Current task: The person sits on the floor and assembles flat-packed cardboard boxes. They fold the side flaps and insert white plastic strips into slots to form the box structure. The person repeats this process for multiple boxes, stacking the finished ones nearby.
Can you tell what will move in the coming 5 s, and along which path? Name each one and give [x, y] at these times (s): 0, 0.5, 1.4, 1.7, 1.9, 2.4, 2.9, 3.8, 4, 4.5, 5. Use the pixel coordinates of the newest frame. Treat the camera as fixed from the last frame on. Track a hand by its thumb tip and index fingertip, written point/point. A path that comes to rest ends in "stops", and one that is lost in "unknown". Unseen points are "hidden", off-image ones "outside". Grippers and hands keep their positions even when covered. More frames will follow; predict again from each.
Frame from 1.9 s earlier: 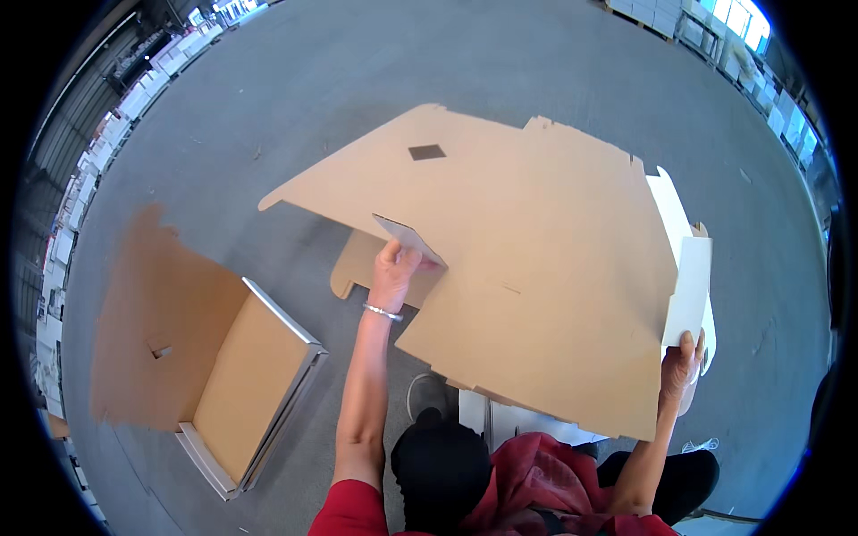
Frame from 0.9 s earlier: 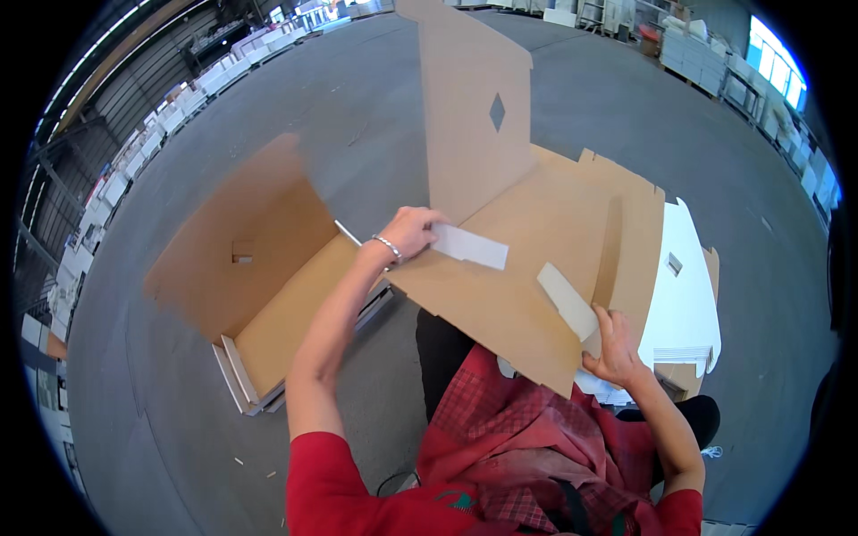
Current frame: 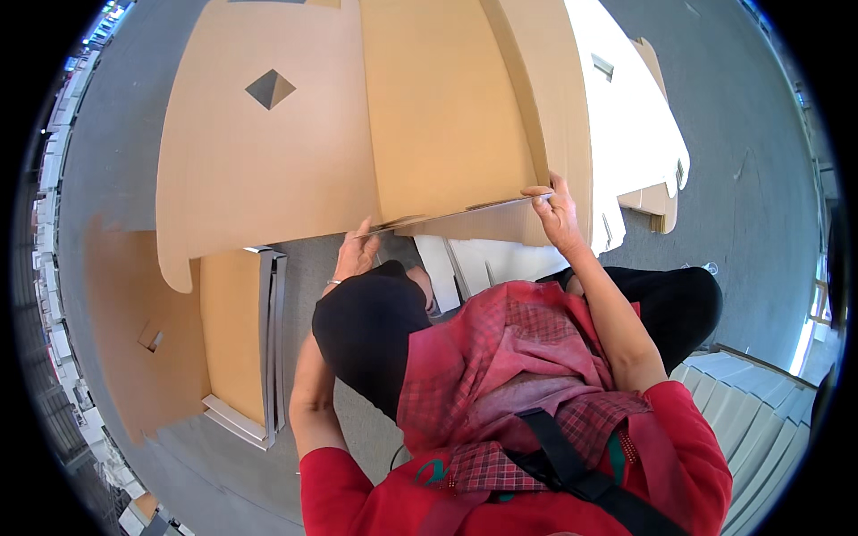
brown and white folding cardboard box: [409, 107] [409, 124] [413, 132] [405, 138] [403, 138] [398, 138] [398, 152] [404, 148] [395, 128] [405, 126] [417, 132]
left hand: [377, 237]/[366, 217] [366, 229]/[375, 225] [384, 214]/[394, 217] [392, 220]/[395, 224] [410, 222]/[405, 226] [412, 231]/[408, 231] [414, 253]/[421, 238] [420, 251]/[428, 248] [420, 252]/[425, 250] [417, 253]/[428, 248] [423, 259]/[428, 244]
right hand: [531, 198]/[527, 189] [531, 199]/[541, 170] [511, 194]/[524, 209] [502, 192]/[522, 211] [503, 194]/[523, 211] [455, 224]/[451, 198] [451, 238]/[446, 238] [510, 231]/[504, 232] [510, 230]/[503, 232] [510, 154]/[518, 151] [512, 192]/[526, 214]

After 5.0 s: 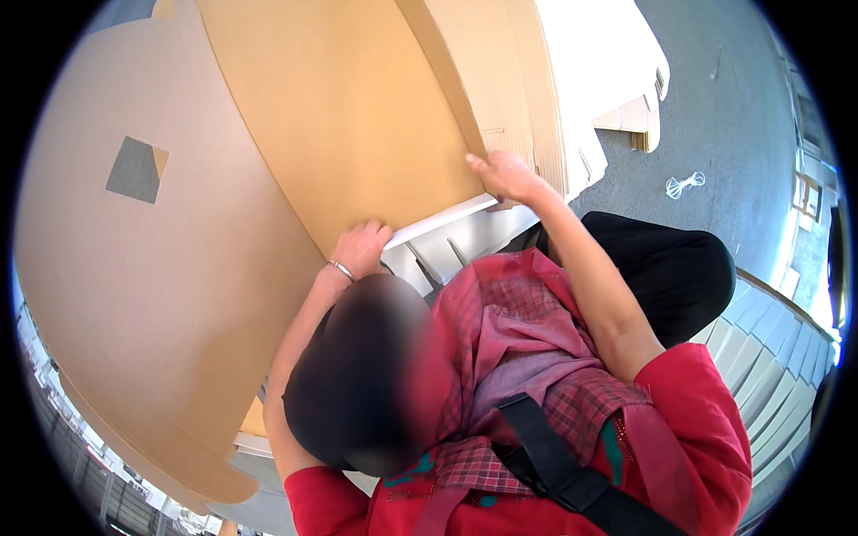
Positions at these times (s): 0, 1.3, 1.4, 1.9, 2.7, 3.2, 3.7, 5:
brown and white folding cardboard box: [322, 114] [393, 38] [378, 31] [347, 66] [328, 57] [346, 104] [348, 112] [326, 100]
left hand: [380, 258]/[380, 240] [350, 177]/[352, 167] [285, 165]/[284, 155] [372, 240]/[391, 205] [336, 226]/[334, 203] [329, 263]/[330, 245] [337, 267]/[336, 250] [298, 214]/[297, 220]
right hand: [464, 157]/[486, 173] [554, 70]/[560, 53] [576, 70]/[588, 53] [480, 46]/[498, 14] [478, 34]/[484, 31] [446, 52]/[458, 64] [451, 67]/[460, 58] [410, 112]/[429, 92]

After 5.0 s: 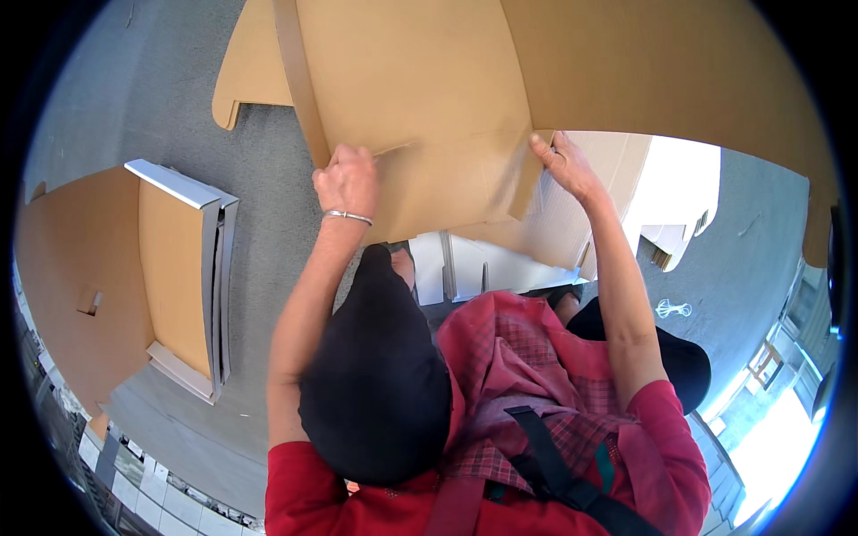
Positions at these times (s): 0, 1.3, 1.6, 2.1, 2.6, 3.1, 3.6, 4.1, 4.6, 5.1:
brown and white folding cardboard box: [463, 74] [455, 51] [454, 44] [464, 70] [459, 61] [450, 55] [450, 64] [460, 92] [467, 96] [460, 91]
left hand: [361, 161]/[356, 166] [381, 219]/[364, 159] [375, 211]/[373, 173] [404, 208]/[395, 205] [407, 168]/[396, 177] [414, 207]/[432, 177] [412, 210]/[431, 185] [419, 242]/[431, 223] [432, 231]/[445, 222] [388, 247]/[395, 236]
right hand: [531, 137]/[543, 128] [523, 112]/[535, 105] [530, 112]/[539, 115] [576, 171]/[554, 159] [537, 145]/[558, 140] [533, 169]/[551, 161] [501, 189]/[480, 170] [497, 222]/[482, 212] [506, 211]/[498, 212] [470, 223]/[461, 222]

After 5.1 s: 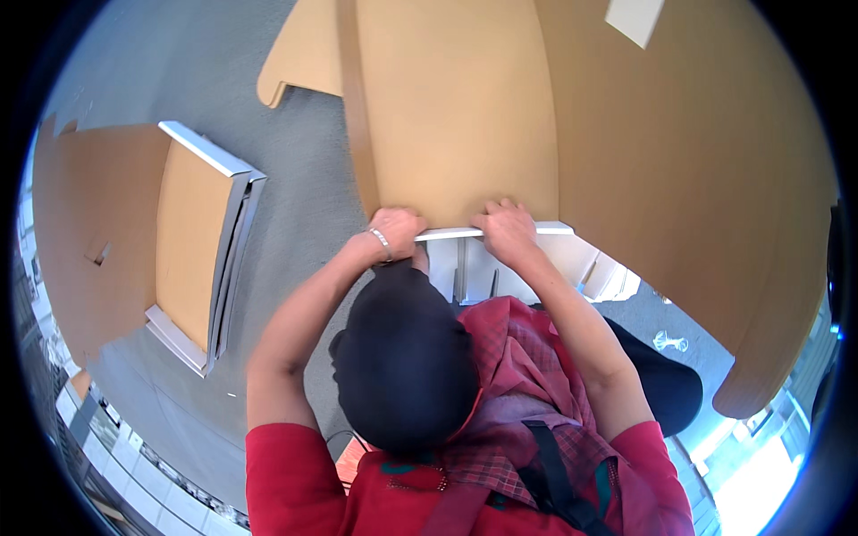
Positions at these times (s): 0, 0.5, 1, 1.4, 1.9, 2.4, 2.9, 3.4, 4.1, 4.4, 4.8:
brown and white folding cardboard box: [496, 107] [498, 69] [498, 77] [383, 74] [122, 407] [152, 330] [162, 284] [161, 265] [171, 268] stops
brown and white folding cardboard box: [306, 54] [306, 54] [306, 54] [306, 54] [306, 54] [306, 54] [306, 54] [306, 54] [549, 121] [541, 112] [520, 132]
left hand: [408, 243]/[416, 234] [437, 209]/[437, 186] [433, 131]/[419, 122] [361, 164]/[338, 145] [246, 321]/[232, 314] [208, 309]/[206, 305] [198, 298]/[214, 294] [206, 292]/[210, 298] [439, 186]/[419, 183] [426, 160]/[419, 160] [400, 85]/[400, 70]
right hand: [488, 231]/[481, 229] [548, 230]/[532, 225] [583, 224]/[585, 221] [590, 203]/[602, 177] [237, 215]/[216, 115] [539, 227]/[543, 205] [554, 268]/[559, 254] [614, 249]/[630, 248] [620, 255]/[624, 252] [629, 251]/[630, 251] [656, 243]/[680, 215]

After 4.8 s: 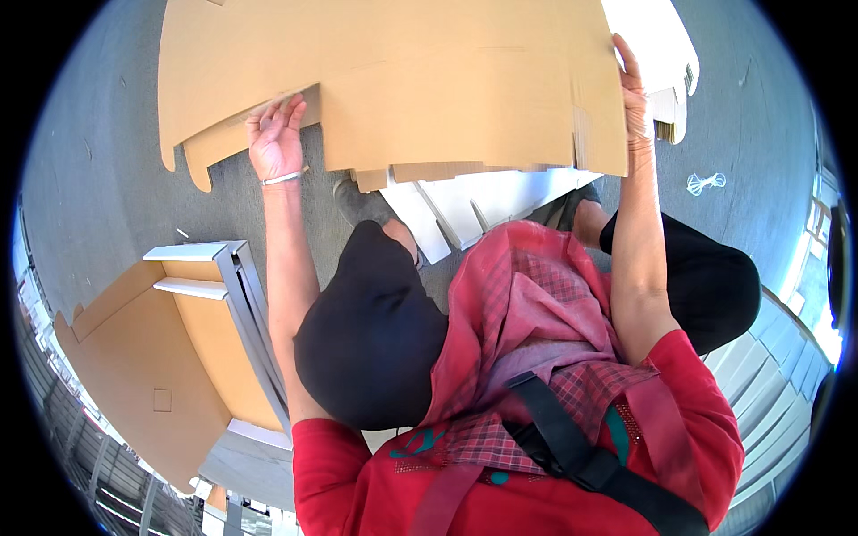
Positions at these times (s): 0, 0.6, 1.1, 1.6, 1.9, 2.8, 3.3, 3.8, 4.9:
brown and white folding cardboard box: [409, 67] outside [221, 45] [220, 170] [226, 168] [243, 96] [265, 69] [256, 60] [250, 57]
left hand: [271, 111]/[263, 100] [206, 71]/[204, 62] [245, 176]/[240, 175] [296, 201]/[293, 184] [295, 215]/[302, 182] [312, 169]/[305, 135] [307, 157]/[313, 122] [288, 173]/[295, 121] [308, 179]/[295, 136]
right hand: [600, 82]/[607, 39] outside [476, 100]/[498, 87] [456, 166]/[452, 155] [453, 146]/[459, 141] [465, 43]/[468, 38] [469, 65]/[472, 60] [468, 68]/[465, 56] [483, 99]/[476, 59]

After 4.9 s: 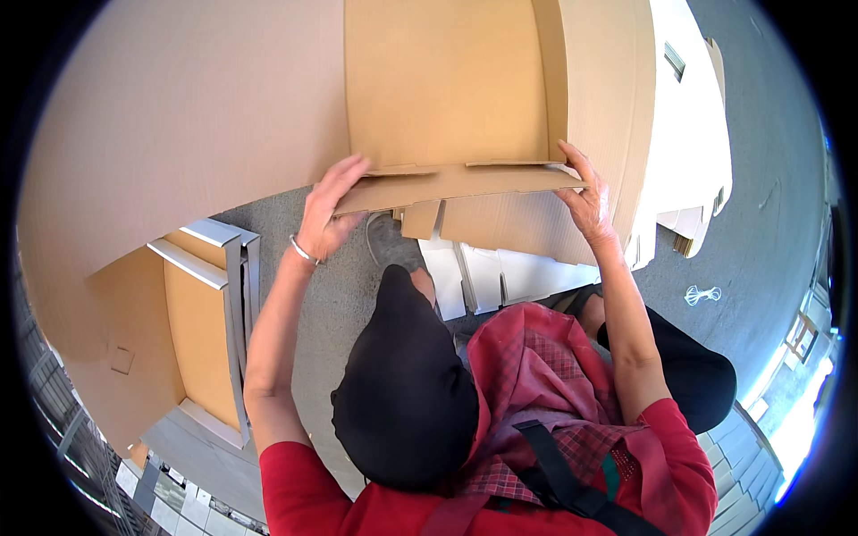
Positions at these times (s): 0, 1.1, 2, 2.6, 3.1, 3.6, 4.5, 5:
brown and white folding cardboard box: [402, 80] [396, 77] [381, 89] [385, 79] [390, 75] [392, 78] [399, 63] [422, 20]
left hand: [361, 209]/[363, 160] [346, 199]/[300, 169] [287, 188]/[294, 166] [342, 165]/[320, 160] [359, 211]/[339, 201] [394, 196]/[407, 187] [423, 192]/[431, 188] [396, 182]/[399, 178]
right hand: [551, 187]/[558, 146] [519, 185]/[540, 153] [531, 181]/[535, 178] [482, 187]/[486, 144] [469, 177]/[458, 177] [505, 187]/[492, 184] [537, 146]/[549, 135] [523, 182]/[516, 178]

